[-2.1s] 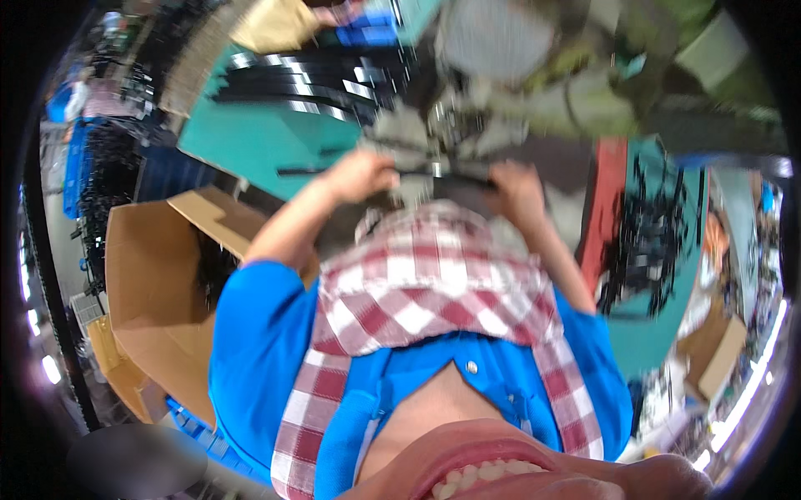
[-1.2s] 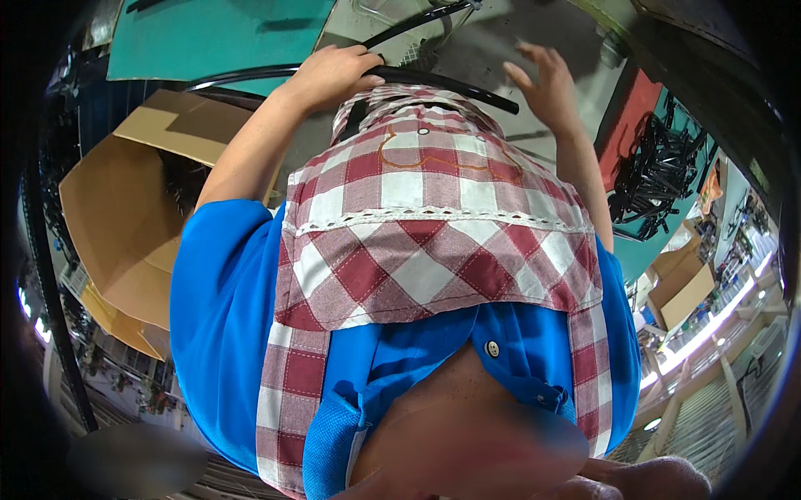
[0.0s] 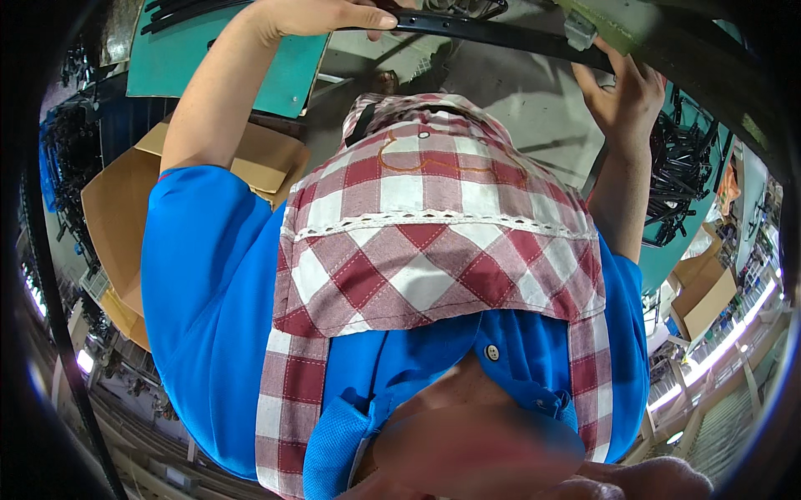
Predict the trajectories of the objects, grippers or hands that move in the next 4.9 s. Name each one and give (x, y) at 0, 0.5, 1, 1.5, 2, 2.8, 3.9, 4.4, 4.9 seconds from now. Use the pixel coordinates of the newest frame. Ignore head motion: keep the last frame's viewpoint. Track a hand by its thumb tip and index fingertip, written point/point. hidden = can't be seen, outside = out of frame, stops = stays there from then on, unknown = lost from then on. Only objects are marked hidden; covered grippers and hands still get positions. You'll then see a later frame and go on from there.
curved black metal tube with hinged bar: (400, 21) (416, 2) outside outside outside outside (437, 41) (412, 62) (411, 61)
left hand: (392, 27)/(409, 16) (434, 3)/outside outside outside outside outside outside outside (440, 45)/(424, 43)
right hand: (579, 65)/(593, 41) (555, 40)/(573, 22) (560, 41)/(570, 29) (458, 10)/outside (479, 13)/outside (501, 39)/(508, 20) (514, 54)/(510, 38) (468, 69)/(465, 51) (453, 67)/(453, 55)

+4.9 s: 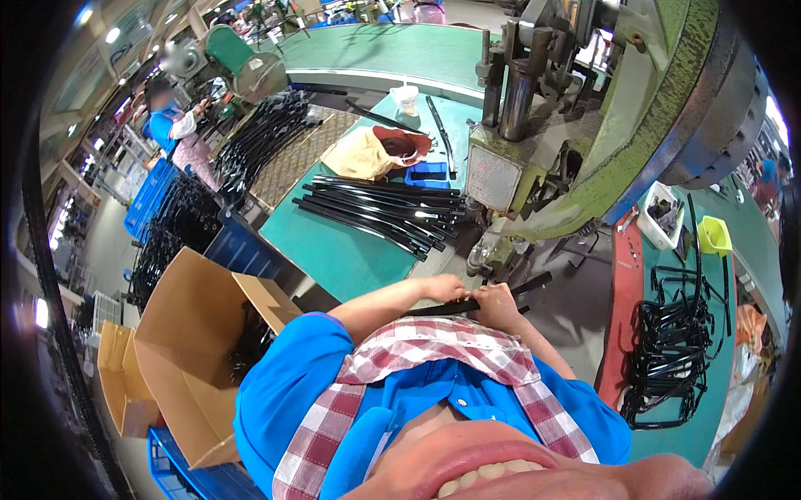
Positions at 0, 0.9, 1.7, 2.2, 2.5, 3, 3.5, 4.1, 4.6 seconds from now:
curved black metal tube with hinged bar: (448, 307) (446, 312) (469, 308) (459, 305) (456, 302) (454, 291) (454, 246) (470, 248) (481, 252)
left hand: (468, 296)/(460, 297) (464, 309)/(462, 311) (486, 312)/(481, 311) (481, 307)/(474, 307) (473, 302)/(469, 304) (484, 288)/(485, 289) (489, 250)/(482, 252) (495, 253)/(487, 248) (502, 262)/(489, 254)
right hand: (475, 312)/(476, 304) (477, 313)/(476, 304) (494, 319)/(498, 308) (492, 316)/(495, 304) (489, 310)/(493, 296) (490, 293)/(492, 278) (502, 260)/(507, 247) (505, 266)/(513, 260) (522, 275)/(527, 265)

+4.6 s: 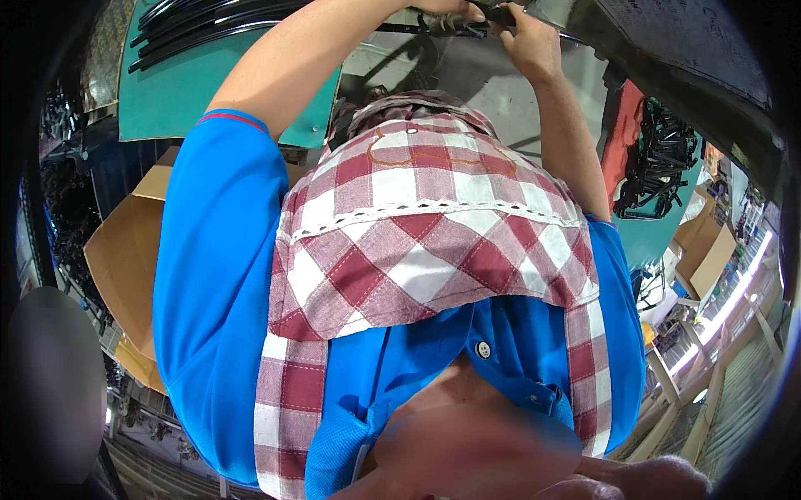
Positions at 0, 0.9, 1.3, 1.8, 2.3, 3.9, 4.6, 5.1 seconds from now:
curved black metal tube with hinged bar: (432, 5) outside (439, 53) (385, 111) (420, 189) (519, 280) (521, 217) hidden
left hand: (477, 22)/(448, 9) (429, 11)/outside (447, 80)/(438, 65) (396, 125)/(398, 126) (419, 205)/(418, 202) (522, 257)/(535, 273) (384, 110)/(385, 106) (397, 86)/(397, 81)
right hand: (501, 36)/(505, 22) (502, 30)/(520, 15) (528, 68)/(531, 49) (471, 86)/(460, 65) (499, 216)/(508, 199) (500, 347)/(502, 357) (514, 241)/(515, 240) (469, 140)/(468, 133)

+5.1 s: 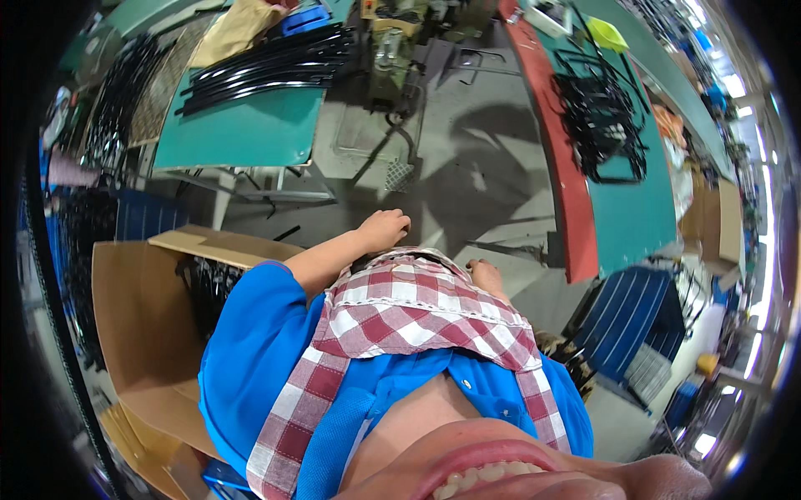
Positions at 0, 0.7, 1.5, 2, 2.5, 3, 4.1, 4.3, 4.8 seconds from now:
left hand: (404, 235)/(404, 231) (370, 258)/(367, 253) (358, 216)/(354, 211) (359, 236)/(353, 232) (359, 248)/(353, 244) (357, 258)/(352, 255) (371, 273)/(366, 270) (375, 275)/(370, 272) (373, 254)/(368, 250)
right hand: (471, 272)/(469, 266) (411, 183)/(407, 175) (385, 83)/(376, 61) (366, 82)/(362, 52) (363, 109)/(354, 70) (359, 109)/(356, 63) (365, 125)/(338, 120) (372, 109)/(348, 101) (379, 126)/(365, 104)

